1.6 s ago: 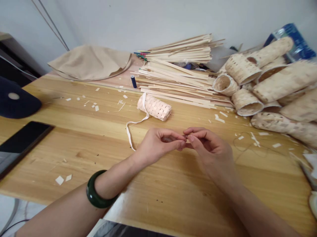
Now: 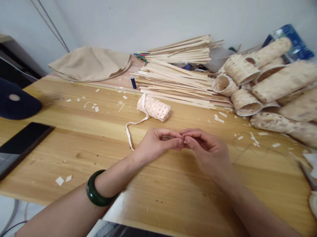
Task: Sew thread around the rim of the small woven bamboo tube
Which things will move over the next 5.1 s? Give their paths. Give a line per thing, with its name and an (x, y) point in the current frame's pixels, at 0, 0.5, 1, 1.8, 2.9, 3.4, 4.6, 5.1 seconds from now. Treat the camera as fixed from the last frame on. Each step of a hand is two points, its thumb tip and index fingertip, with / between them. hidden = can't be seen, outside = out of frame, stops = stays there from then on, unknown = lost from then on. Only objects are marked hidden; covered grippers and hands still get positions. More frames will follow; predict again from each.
thin dark sewing thread: (241, 153) (243, 154) (242, 155) (242, 155) (252, 164) (250, 177) (246, 175) (246, 176)
small sewing needle: (183, 139) (182, 136) (182, 136) (181, 136) (179, 137) (174, 149) (174, 152) (175, 152)
left hand: (187, 143)/(185, 141) (184, 139)/(183, 138) (182, 138)/(185, 136) (180, 137)/(180, 139) (183, 140)/(178, 139) (180, 153)/(174, 148) (179, 156)/(176, 152) (180, 157)/(175, 153)
right hand: (185, 137)/(183, 138) (186, 135)/(184, 139) (183, 137)/(181, 140) (181, 138)/(180, 142) (183, 137)/(184, 142) (178, 146)/(179, 148) (176, 149)/(179, 152) (176, 149)/(179, 153)

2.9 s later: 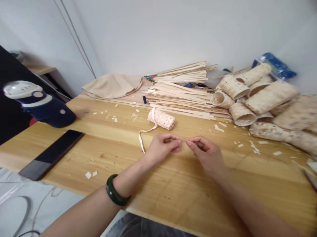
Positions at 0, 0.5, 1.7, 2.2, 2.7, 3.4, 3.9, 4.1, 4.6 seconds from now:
thin dark sewing thread: (241, 161) (239, 170) (237, 170) (236, 170) (235, 170) stops
small sewing needle: (182, 141) (179, 150) (179, 153) stops
left hand: (186, 143)/(182, 143) (184, 153)/(179, 151) (183, 156)/(180, 154) stops
right hand: (186, 141)/(187, 146) (182, 147)/(183, 151) (181, 150)/(183, 153) stops

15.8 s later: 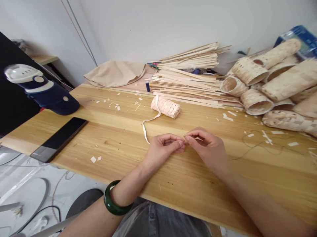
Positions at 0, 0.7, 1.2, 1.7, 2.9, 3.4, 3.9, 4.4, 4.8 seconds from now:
thin dark sewing thread: (243, 156) (241, 151) stops

